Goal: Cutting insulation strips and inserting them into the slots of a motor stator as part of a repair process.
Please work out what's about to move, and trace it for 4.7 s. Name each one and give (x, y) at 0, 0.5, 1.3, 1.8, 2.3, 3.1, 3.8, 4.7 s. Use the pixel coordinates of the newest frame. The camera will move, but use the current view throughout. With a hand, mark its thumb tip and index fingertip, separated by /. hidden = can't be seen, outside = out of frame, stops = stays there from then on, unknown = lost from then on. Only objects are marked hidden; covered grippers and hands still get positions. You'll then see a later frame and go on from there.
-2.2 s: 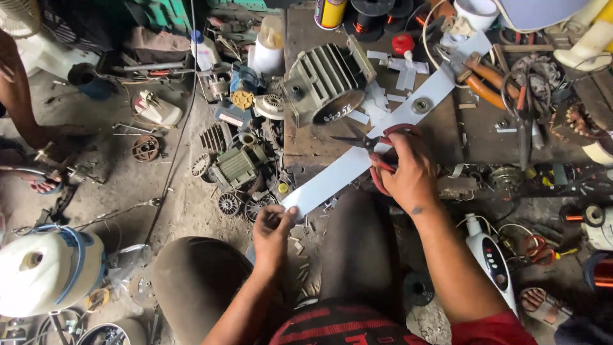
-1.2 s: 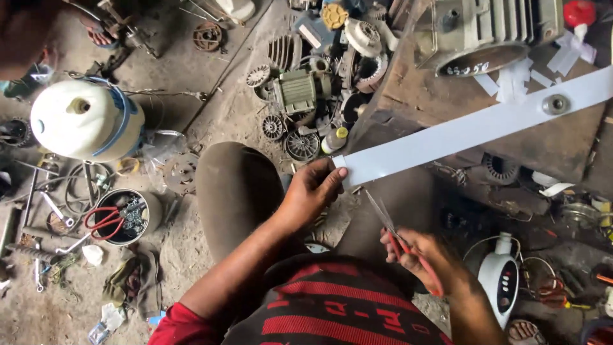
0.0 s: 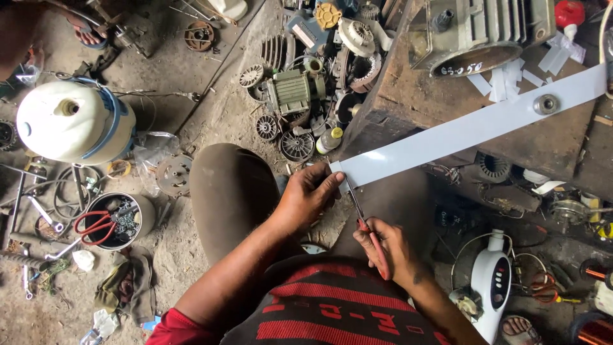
red-handled scissors: (368, 233) (364, 217) (551, 121) (546, 101) (576, 98) (378, 242) (367, 232) (364, 223)
long white insulation strip: (476, 130) (488, 129) (513, 124) (444, 122) (454, 124) (485, 128) (466, 135) (481, 135)
small white insulation template piece: (337, 170) (337, 177) (368, 167) hidden hidden (333, 161) (334, 174) (340, 179)
left hand: (341, 175)/(334, 191) (342, 180)/(334, 199) (367, 171)/(371, 174) (307, 157)/(300, 163) unknown
right hand: (355, 232)/(360, 239) (350, 218)/(357, 225) (544, 133)/(579, 108) (532, 126)/(570, 97) (561, 118)/(607, 95) (375, 251)/(366, 245) (360, 236)/(356, 239) (355, 227)/(358, 232)

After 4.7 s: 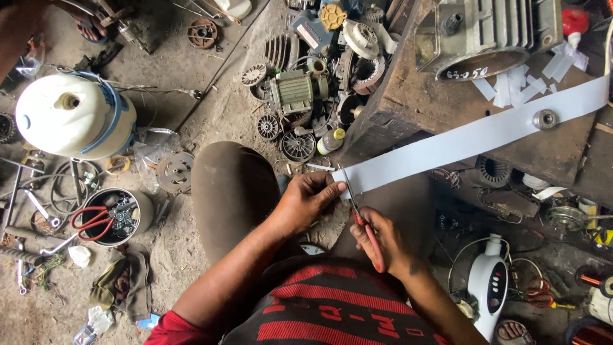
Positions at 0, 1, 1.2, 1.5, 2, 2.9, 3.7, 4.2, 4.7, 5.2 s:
red-handled scissors: (362, 222) (512, 145) (468, 152) (467, 146) (475, 141) (381, 244) (373, 230) (390, 207) (485, 144) (472, 144)
long white insulation strip: (479, 136) (493, 131) (493, 131) (481, 136) (471, 141) (471, 148) (484, 144) (505, 131) stops
small white insulation template piece: (339, 177) (375, 169) (374, 167) (362, 163) (350, 179) (348, 188) (351, 189) (366, 197) (371, 168) (367, 173)
left hand: (342, 185)/(333, 200) (376, 169)/(368, 181) (377, 166)/(367, 179) (367, 163)/(361, 175) (353, 185)/(344, 204) (351, 193)/(347, 211) (353, 194)/(348, 212) (365, 205)/(358, 224) (369, 174)/(366, 180) (364, 174)/(360, 182)
right hand: (353, 225)/(355, 231) (496, 136)/(515, 125) (455, 155)/(479, 137) (449, 152)/(479, 136) (457, 150)/(489, 135) (375, 250)/(372, 249) (362, 235)/(366, 236) (378, 208)/(386, 210) (470, 149)/(494, 134) (455, 153)/(487, 138)

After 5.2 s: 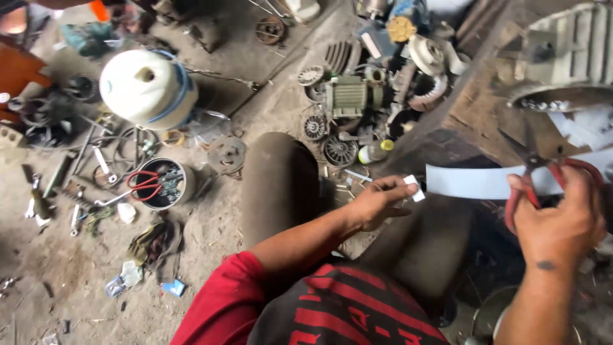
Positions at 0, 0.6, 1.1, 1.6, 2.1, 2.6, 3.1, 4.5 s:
red-handled scissors: (536, 175) (538, 166) (540, 168) (432, 274) (418, 260) (414, 242) (423, 247) (491, 258)
long white insulation strip: (522, 182) (517, 180) (540, 171) (552, 179) (554, 174) (553, 176) (569, 171) (554, 174)
small white insulation template piece: (413, 186) (402, 188) (397, 186) (399, 197) (397, 195) (400, 197) (404, 227) (403, 192)
small white cut insulation piece: hidden hidden hidden hidden hidden hidden (417, 229) (553, 137)
left hand: (409, 187)/(404, 194) (403, 196)/(394, 189) (400, 194)/(394, 208) (402, 207)/(393, 219) (401, 205)/(395, 216) (402, 205)/(391, 221) (403, 236)/(386, 253) (406, 200)/(400, 210)
right hand: (514, 182)/(557, 171) (512, 171)/(558, 162) (510, 180)/(558, 165) (432, 284)/(415, 279) (402, 266)/(409, 262) (399, 241)/(407, 245) (409, 237)/(419, 236) (502, 273)/(491, 266)

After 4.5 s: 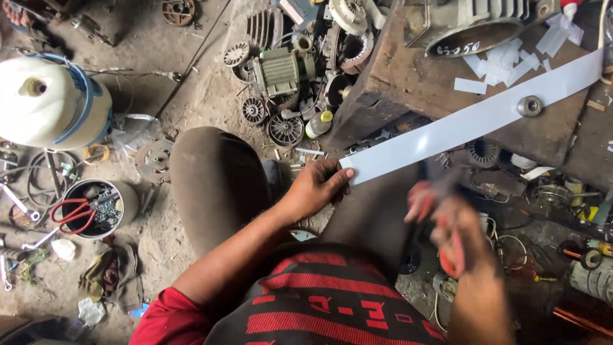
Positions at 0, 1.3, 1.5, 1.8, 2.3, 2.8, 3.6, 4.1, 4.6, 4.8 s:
red-handled scissors: (436, 211) (368, 206) (371, 199) (369, 197) (476, 118) (471, 116) (389, 225) (372, 217) (366, 201) (368, 199)
long white insulation strip: (477, 120) (481, 116) (491, 115) (491, 115) (487, 115) (476, 114) (475, 115) (475, 113) (477, 114) (488, 111)
small white insulation template piece: (347, 165) (345, 163) (345, 166) (353, 193) (366, 154) (349, 158) (342, 157) (339, 156) (342, 158) (343, 163)
left hand: (350, 172)/(347, 184) (349, 171)/(340, 187) (349, 175)/(340, 191) (355, 200)/(347, 218) (371, 154)/(361, 163) (355, 163)/(351, 170) (346, 162)/(340, 181) (342, 159)/(337, 179) (345, 162)/(338, 183) (349, 170)/(343, 188)
right hand: (447, 223)/(437, 218) (359, 212)/(363, 209) (360, 206)/(367, 208) (365, 200)/(372, 197) (465, 126)/(491, 107) (457, 120)/(486, 105) (383, 232)/(377, 233) (363, 221)/(366, 225) (355, 205)/(358, 210) (358, 201)/(363, 208)

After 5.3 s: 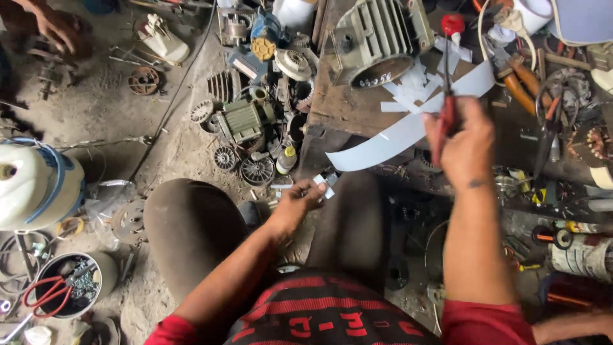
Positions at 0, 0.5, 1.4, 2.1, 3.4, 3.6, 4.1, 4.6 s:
red-handled scissors: (444, 110) (438, 129) (376, 239) (333, 240) (366, 186) (434, 114) hidden hidden
long white insulation strip: (414, 127) (411, 134) (391, 136) (397, 137) (404, 129) (404, 129) (343, 184) (365, 179)
small white insulation template piece: (323, 185) (302, 177) (291, 186) (294, 189) (301, 195) (312, 183) (317, 182) (326, 189)
left hand: (326, 186)/(323, 194) (305, 186)/(305, 195) (296, 194)/(298, 206) (299, 196)/(296, 214) (309, 200)/(304, 215) (313, 185)/(314, 189) (317, 194)/(306, 178) (327, 198)/(325, 190)
right hand: (421, 125)/(439, 117) (429, 138)/(449, 123) (376, 241)/(360, 234) (323, 248)/(327, 250) (380, 163)/(367, 175) (417, 120)/(430, 115) unknown

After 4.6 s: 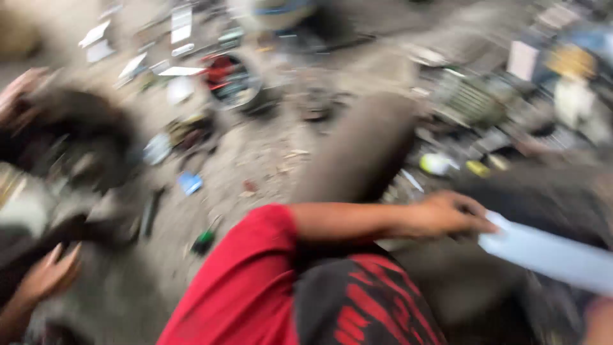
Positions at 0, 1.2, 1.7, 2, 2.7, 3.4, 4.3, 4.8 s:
red-handled scissors: hidden (460, 292) (452, 283) (452, 282) (453, 261) outside outside (457, 281)
long white insulation strip: (551, 255) outside outside outside outside outside outside outside
small white insulation template piece: (493, 221) (487, 210) (482, 210) (480, 210) (476, 211) (489, 219) (491, 203) (486, 207)
left hand: (494, 231)/(483, 220) (484, 220)/(466, 225) (481, 220)/(461, 223) (478, 221)/(462, 224) (478, 217)/(455, 223) (498, 220)/(476, 223) (490, 210)/(475, 220) (492, 214)/(466, 224)
right hand: (584, 240)/(610, 235) (457, 299)/(444, 287) (444, 287)/(438, 278) (442, 286)/(437, 278) (442, 258)/(437, 265) outside outside (449, 278)/(438, 277)

